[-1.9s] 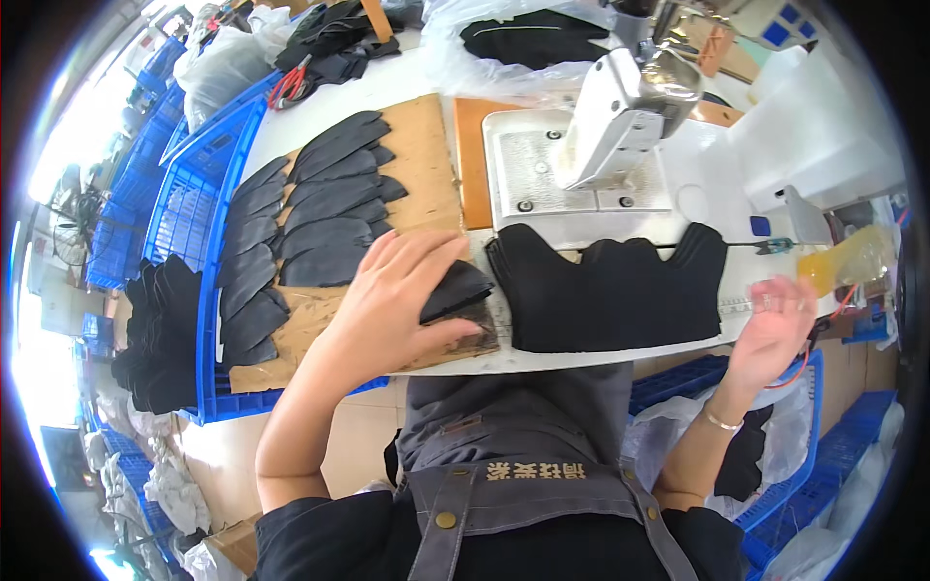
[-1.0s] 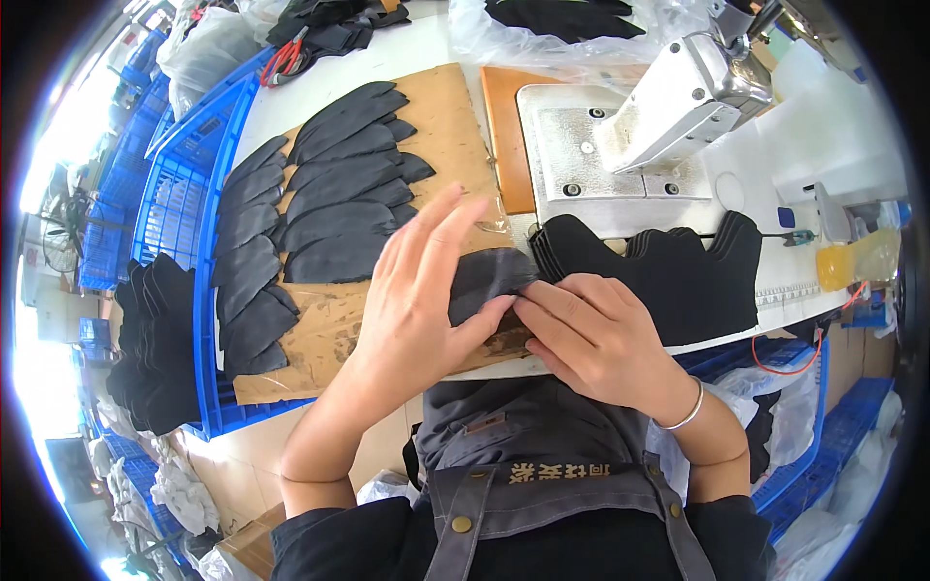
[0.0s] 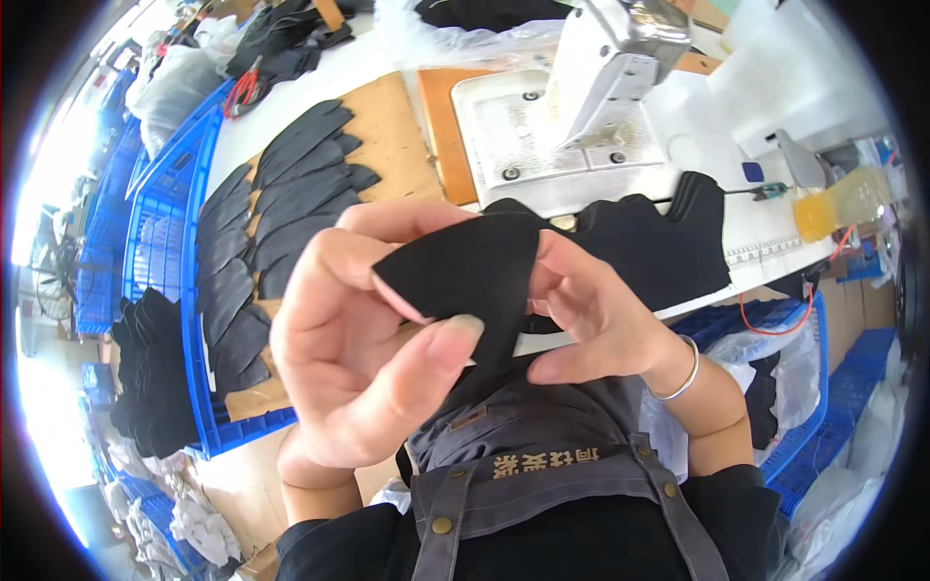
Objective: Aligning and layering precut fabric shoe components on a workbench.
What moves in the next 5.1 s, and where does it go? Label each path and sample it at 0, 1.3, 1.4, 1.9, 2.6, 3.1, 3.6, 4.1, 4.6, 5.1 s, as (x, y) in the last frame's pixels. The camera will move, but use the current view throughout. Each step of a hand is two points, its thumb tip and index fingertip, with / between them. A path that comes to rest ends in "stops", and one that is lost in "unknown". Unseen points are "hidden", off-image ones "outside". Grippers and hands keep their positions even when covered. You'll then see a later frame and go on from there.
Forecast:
black half-moon fabric piece: (472, 283) (632, 285) (633, 286) (629, 288) (628, 288) (628, 291) (627, 293) (651, 284) (631, 281) (632, 283)
left hand: (454, 342)/(424, 242) (615, 302)/(577, 288) (616, 302)/(574, 288) (613, 304)/(569, 283) (613, 306)/(574, 282) (589, 298)/(555, 290) (586, 299)/(556, 290) (604, 368)/(649, 286) (594, 365)/(649, 291) (594, 349)/(646, 297)
right hand: (520, 373)/(485, 272) (671, 300)/(669, 252) (670, 300)/(667, 251) (669, 299)/(663, 251) (659, 304)/(660, 248) (660, 310)/(657, 239) (662, 310)/(656, 239) (653, 304)/(658, 244) (691, 278)/(694, 243) (692, 279)/(697, 249)

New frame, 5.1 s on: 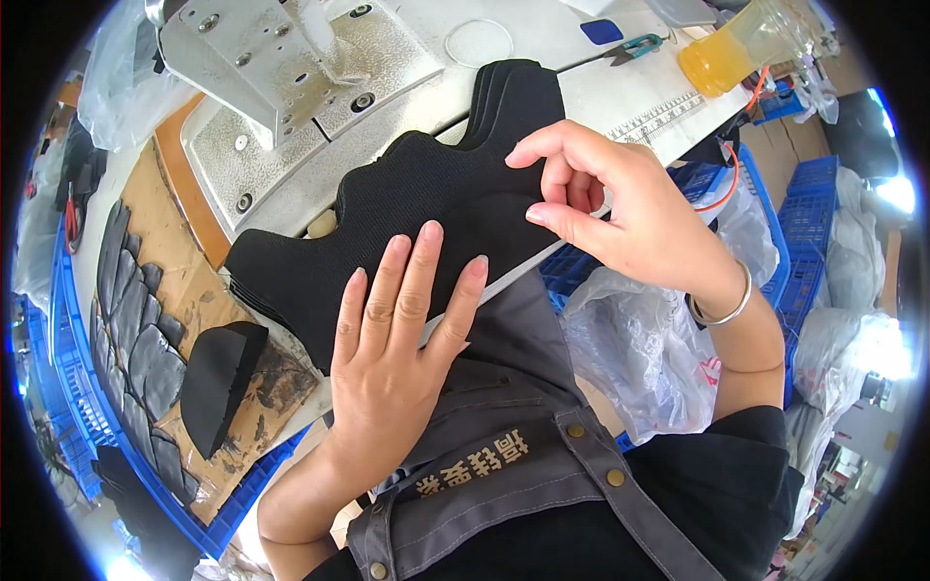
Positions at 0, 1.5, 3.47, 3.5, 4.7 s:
black half-moon fabric piece: (462, 243) (448, 266) hidden hidden hidden
clear plastic bag of black pieces: (131, 84) (168, 14) (124, 55) stops
black half-moon fabric piece: hidden hidden (114, 242) (116, 240) (223, 371)
left hand: (449, 340)/(478, 261) (198, 35)/(198, 8) (139, 231)/(124, 231) (141, 228)/(123, 228) (189, 413)/(152, 391)
right hand: (536, 213)/(528, 169) (554, 243)/(521, 188) (482, 283)/(431, 241) (481, 285)/(430, 243) (322, 411)/(248, 306)

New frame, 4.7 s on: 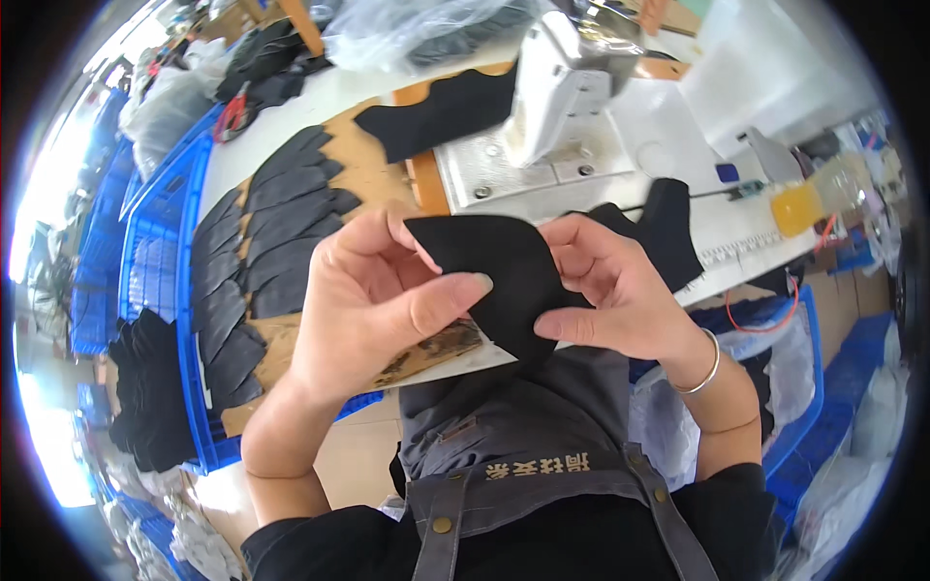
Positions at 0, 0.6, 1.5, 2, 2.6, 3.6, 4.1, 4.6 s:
black half-moon fabric piece: (501, 276) (607, 289) (604, 289) (603, 290) (596, 290) (601, 293) (622, 282) (608, 281)
left hand: (476, 284)/(442, 256) (580, 292)/(555, 288) (576, 307)/(544, 294) (575, 307)/(547, 294) (558, 304)/(532, 298) (562, 318)/(551, 284) (595, 359)/(618, 276) (599, 351)/(626, 288)
right hand: (538, 337)/(515, 251) (641, 285)/(620, 259) (627, 292)/(618, 251) (629, 297)/(616, 251) (626, 306)/(614, 246) (635, 310)/(617, 249) (659, 271)/(650, 239) (655, 275)/(652, 247)

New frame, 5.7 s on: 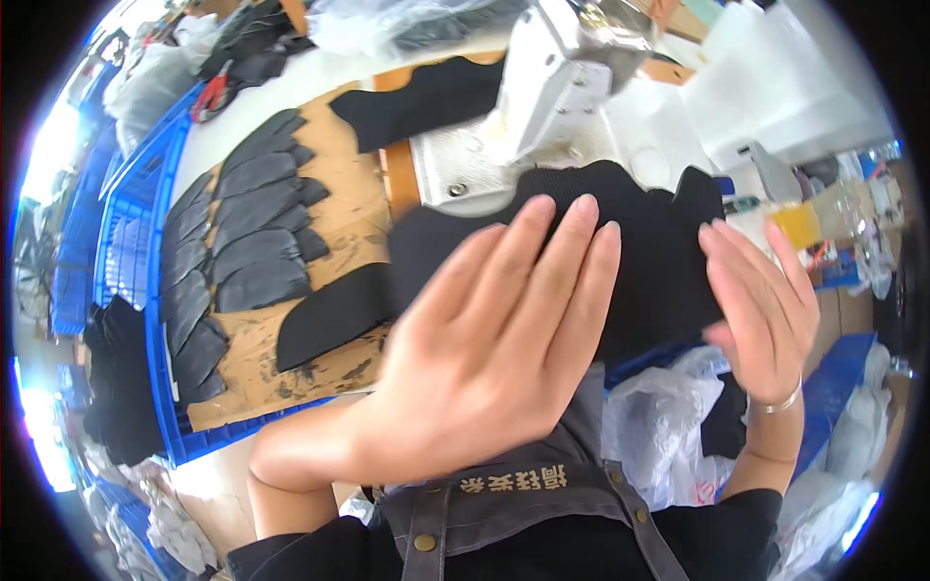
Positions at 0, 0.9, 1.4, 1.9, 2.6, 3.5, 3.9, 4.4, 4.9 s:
black scalloped shoe panel: (610, 254) (446, 95) stops
black half-moon fabric piece: hidden hidden (273, 166) (266, 192) (287, 151) (185, 115) (399, 186) (578, 298) (587, 299)
left hand: (546, 302)/(586, 235) (299, 167)/(290, 166) (302, 174)/(294, 162) (288, 160)/(285, 157) (299, 164)/(271, 150) (172, 95)/(170, 96) (331, 151)/(291, 124) (537, 316)/(545, 269) (548, 320)/(541, 270)
right hand: (693, 321)/(716, 256) (650, 321)/(639, 287) (638, 330)/(626, 304) (628, 338)/(615, 313) (320, 203)/(292, 159) (286, 158)/(289, 91) (471, 252)/(468, 219) (627, 299)/(623, 270) (625, 310)/(626, 277)

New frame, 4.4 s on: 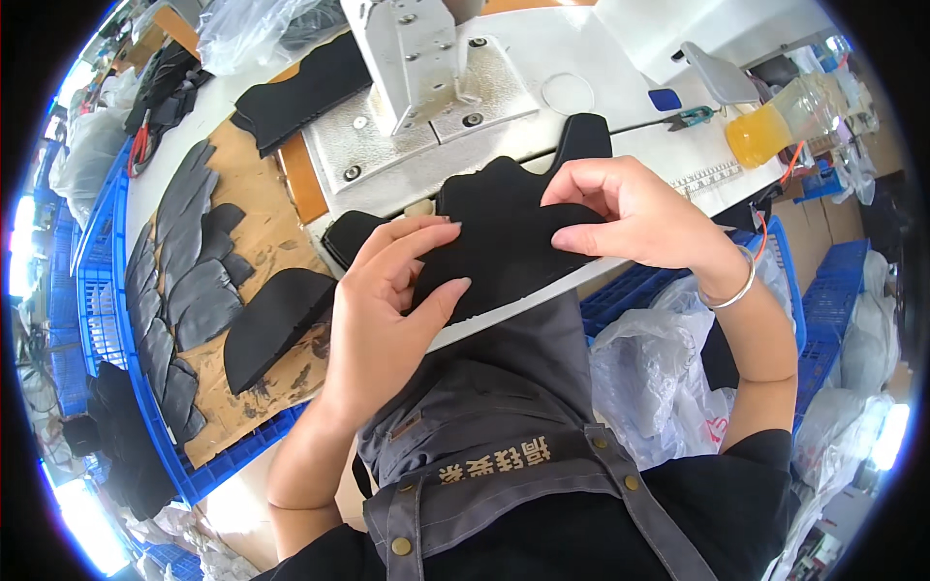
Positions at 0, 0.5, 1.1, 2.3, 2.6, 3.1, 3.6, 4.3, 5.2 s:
black half-moon fabric piece: (501, 259) (516, 257) (520, 260) (508, 266) (510, 266) (538, 246) (524, 250) (526, 247) hidden
black scalloped shoe panel: (487, 200) (487, 200) (487, 200) (487, 200) (487, 200) (487, 200) (487, 200) (485, 221) (288, 166)
left hand: (457, 289)/(454, 236) (475, 289)/(456, 237) (489, 291)/(466, 239) (469, 288)/(433, 288) (470, 290)/(434, 290) (523, 345)/(521, 258) (521, 353)/(545, 269) (517, 350)/(533, 262) (184, 270)/(182, 166)
right hand: (561, 247)/(551, 216) (564, 259)/(559, 222) (564, 261)/(564, 217) (555, 278)/(562, 213) (558, 277)/(563, 211) (546, 275)/(557, 208) (576, 231)/(604, 227) (588, 239)/(605, 207) (625, 263)/(630, 155)

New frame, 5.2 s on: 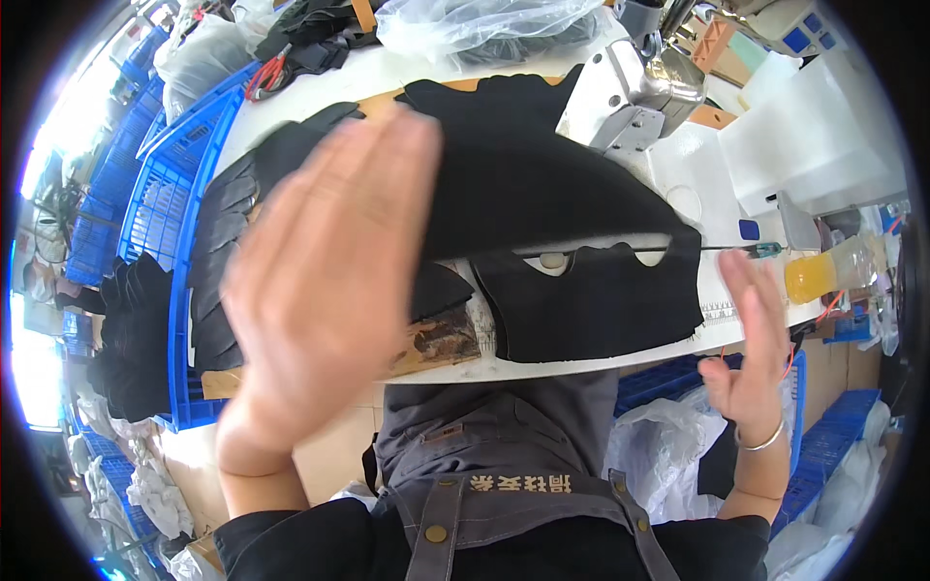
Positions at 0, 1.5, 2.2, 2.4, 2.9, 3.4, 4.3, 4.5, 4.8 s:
black scalloped shoe panel: (516, 192) (478, 114) stops
black half-moon fabric piece: hidden (263, 177) (245, 202) (149, 207) (452, 249) (592, 329) stops
left hand: (356, 227)/(416, 135) (262, 169)/(256, 188) (221, 175)/(218, 193) (131, 193)/(134, 199) (401, 244)/(367, 237) (555, 343)/(534, 343) (549, 349)/(534, 351) (544, 338)/(522, 334) (543, 338)/(526, 336)
right hand: (698, 351)/(729, 278) (609, 340)/(594, 299) (342, 200)/(351, 180) (344, 162)/(337, 144) (514, 307)/(503, 269) (628, 337)/(630, 295) stops

